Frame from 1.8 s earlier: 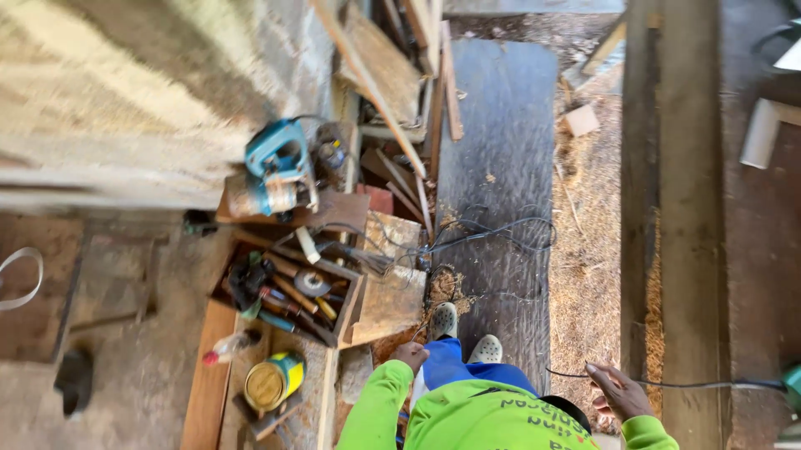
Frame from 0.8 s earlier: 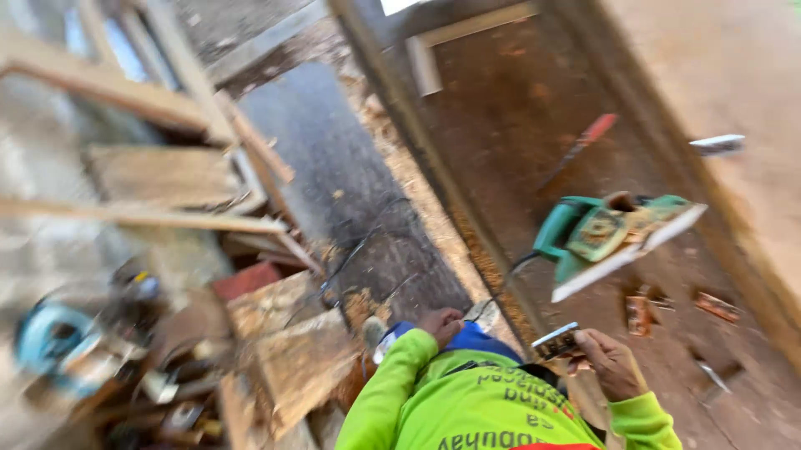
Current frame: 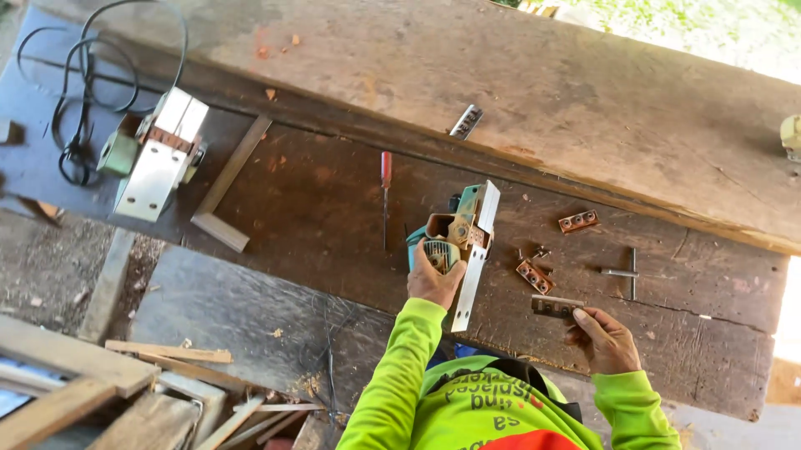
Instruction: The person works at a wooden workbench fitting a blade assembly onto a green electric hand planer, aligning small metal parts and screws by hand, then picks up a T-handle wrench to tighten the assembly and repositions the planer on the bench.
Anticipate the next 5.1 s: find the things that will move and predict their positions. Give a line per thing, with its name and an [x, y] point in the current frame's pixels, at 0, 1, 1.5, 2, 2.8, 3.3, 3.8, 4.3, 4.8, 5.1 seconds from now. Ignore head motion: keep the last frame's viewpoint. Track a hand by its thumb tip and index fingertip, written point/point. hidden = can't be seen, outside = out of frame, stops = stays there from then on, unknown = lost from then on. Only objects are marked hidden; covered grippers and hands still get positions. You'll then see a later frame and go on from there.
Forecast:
green electric hand planer with open blade drum: [461, 247] [436, 245] [457, 225] [467, 208] [477, 232] [475, 229] [495, 195] stops
planer blade assembly with screws: [557, 306] [505, 244] [492, 229] [506, 213] [514, 227] [516, 227] [529, 214] [483, 235] [474, 226] [477, 224]
left hand: [462, 264]/[423, 238] [402, 252]/[408, 242] [425, 228]/[426, 215] [438, 218]/[438, 197] [447, 232]/[442, 223] [441, 230]/[434, 221] [453, 202]/[451, 187] [456, 228]/[460, 232] [451, 219]/[454, 223] [452, 215]/[457, 219]
right hand: [583, 312]/[574, 309] [522, 266]/[520, 257] [511, 244]/[506, 236] [524, 228]/[520, 223] [529, 242]/[527, 241] [532, 245]/[531, 239] [553, 225]/[543, 220] [507, 242]/[497, 243] stops

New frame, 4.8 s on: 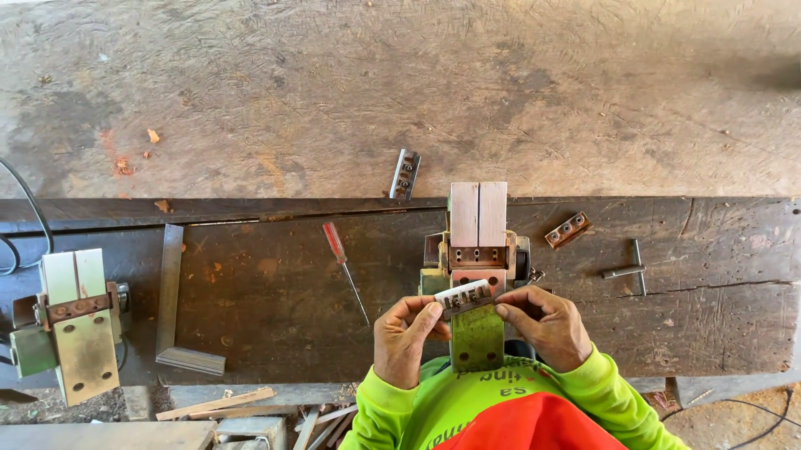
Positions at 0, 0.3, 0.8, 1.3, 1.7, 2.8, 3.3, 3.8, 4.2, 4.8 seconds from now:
planer blade assembly with screws: [464, 297] [466, 298] [467, 298] [491, 283] [520, 278] [511, 297] [497, 304] [492, 304] [481, 299] [470, 288]
left hand: [434, 308]/[439, 304] [433, 308]/[441, 302] [430, 306]/[441, 298] [457, 285]/[466, 273] [498, 273]/[505, 266] [491, 300]/[493, 295] [475, 300]/[479, 302] [467, 300]/[475, 301] [456, 311]/[458, 295] [437, 299]/[434, 282]
right hand: [502, 312]/[501, 306] [502, 311]/[501, 302] [501, 312]/[501, 304] [521, 306]/[521, 304] [541, 304]/[539, 306] [538, 315]/[540, 316] [524, 322]/[530, 325] [523, 321]/[528, 321] [514, 318]/[513, 316] [499, 305]/[506, 302]

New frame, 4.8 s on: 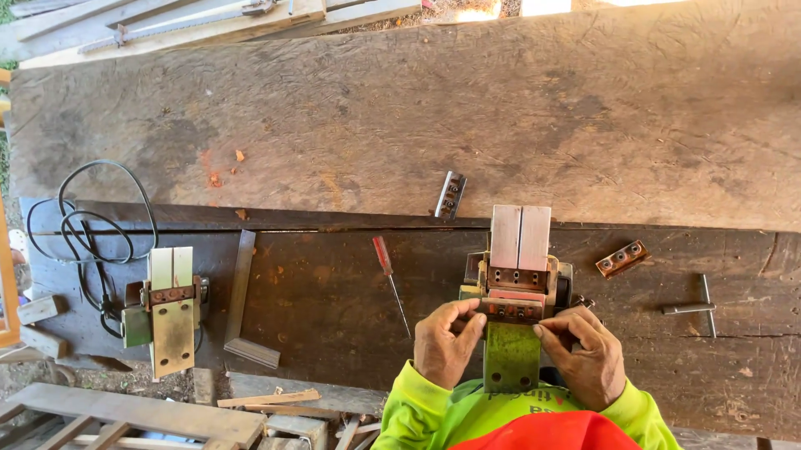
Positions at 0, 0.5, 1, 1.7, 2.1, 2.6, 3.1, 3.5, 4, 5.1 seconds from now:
planer blade assembly with screws: [451, 195] [452, 199] [453, 204] [469, 248] [478, 258] [482, 259] [482, 256] [480, 256] [480, 256] [502, 354]
left hand: [478, 316]/[476, 300] [451, 224]/[450, 232] [447, 229]/[449, 232] [454, 270]/[461, 274] [463, 277]/[471, 282] [458, 270]/[469, 280] [460, 268]/[468, 268] [458, 264]/[468, 267] [461, 264]/[467, 270] [463, 363]/[469, 368]
right hand: [541, 329]/[548, 326] [545, 332]/[552, 329] [543, 329]/[549, 327] [547, 265]/[542, 254] [515, 253]/[514, 252] [522, 254]/[518, 251] [521, 256]/[519, 250] [521, 254]/[515, 251] [523, 254]/[513, 247] [535, 372]/[534, 382]

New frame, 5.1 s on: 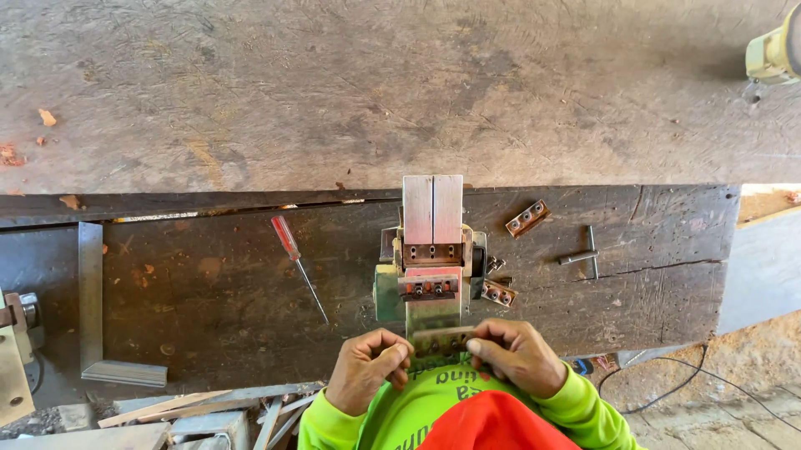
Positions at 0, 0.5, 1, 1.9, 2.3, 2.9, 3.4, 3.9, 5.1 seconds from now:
planer blade assembly with screws: [429, 288] [429, 288] [429, 288] [429, 288] [429, 288] [429, 288] [429, 288] [432, 287] [481, 301]
planer blade assembly with screws: [443, 341] [458, 324] [453, 327] [447, 330] [438, 330] [434, 328] [425, 330] [429, 344] [436, 295]
left hand: [400, 351]/[406, 354] [415, 340]/[423, 333] [419, 340]/[426, 335] [420, 342]/[422, 342] [409, 339]/[413, 344] [403, 339]/[408, 342] [394, 341]/[398, 344] [393, 348]/[398, 351] [418, 313]/[400, 287]
right hand: [472, 347]/[470, 355] [490, 326]/[487, 340] [485, 327]/[485, 341] [471, 332]/[472, 344] [468, 330]/[466, 339] [464, 330]/[465, 337] [468, 308]/[474, 305] [452, 307]/[454, 292] [482, 314]/[483, 290]

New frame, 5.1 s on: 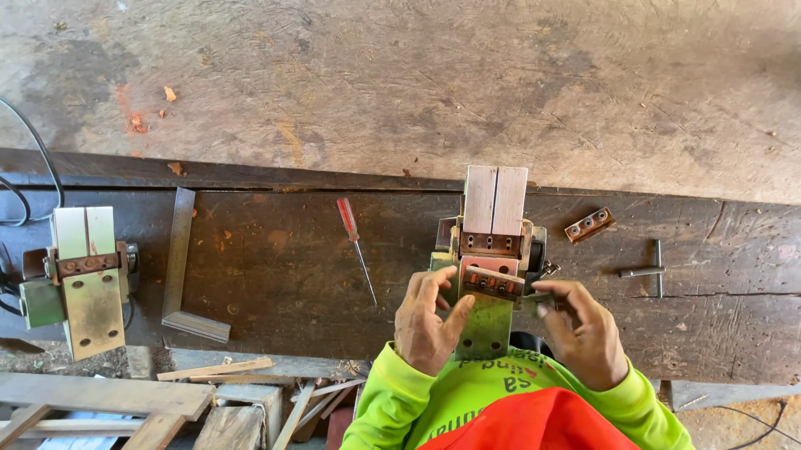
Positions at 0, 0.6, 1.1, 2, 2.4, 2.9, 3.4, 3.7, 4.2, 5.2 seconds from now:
planer blade assembly with screws: [538, 297] hidden hidden [593, 353] [593, 353] [610, 332] [629, 308] [635, 289] [551, 272] [422, 284]
planer blade assembly with screws: [493, 283] [493, 283] [499, 287] [603, 293] [601, 293] [592, 289] [601, 288] [607, 275] [513, 275] [405, 290]
left hand: [473, 297]/[457, 271] [467, 296]/[461, 274] [471, 294]/[469, 285] [592, 282]/[598, 275] [589, 279]/[594, 276] [582, 278]/[585, 271] [594, 287]/[598, 277] [604, 285]/[609, 272] [502, 285]/[504, 261] [408, 306]/[408, 282]
right hand: [538, 310]/[541, 286] [526, 294]/[529, 297] [525, 297]/[519, 306] [609, 313]/[602, 319] [610, 313]/[604, 318] [612, 311]/[616, 299] [617, 302]/[624, 291] [629, 289]/[630, 278] [539, 279]/[535, 262] [411, 287]/[404, 275]

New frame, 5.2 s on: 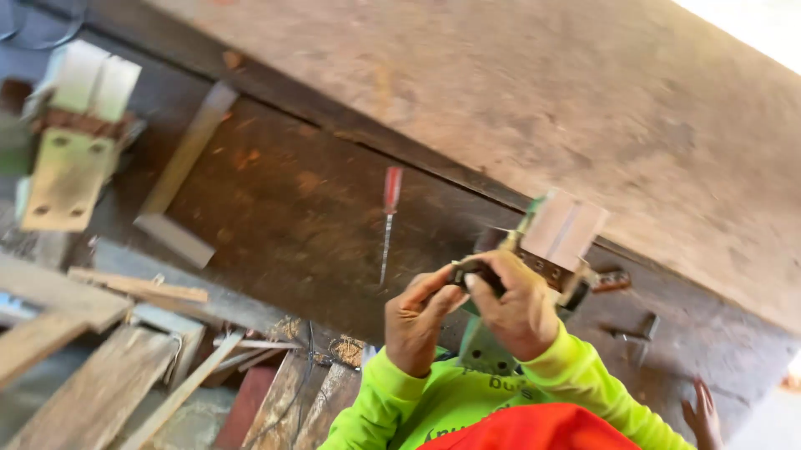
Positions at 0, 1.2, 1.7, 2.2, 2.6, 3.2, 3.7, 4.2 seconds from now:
planer blade assembly with screws: [486, 275] [483, 269] [485, 273] [487, 276] [484, 275] [482, 281] [568, 253] [577, 324]
planer blade assembly with screws: [459, 274] [462, 269] [467, 269] [466, 272] [464, 270] [466, 270] [481, 285] [521, 286]
left hand: [459, 290]/[463, 266] [462, 287]/[461, 263] [469, 288]/[467, 262] [467, 288]/[465, 266] [461, 286]/[465, 266] [461, 286]/[465, 265] [455, 286]/[465, 269] [487, 290]/[494, 271]
right hand: [477, 275]/[473, 261] [472, 270]/[473, 259] [476, 272]/[474, 260] [477, 281]/[472, 265] [476, 273]/[470, 259] [473, 279]/[470, 264] [555, 265]/[556, 252] [541, 315]/[558, 300]

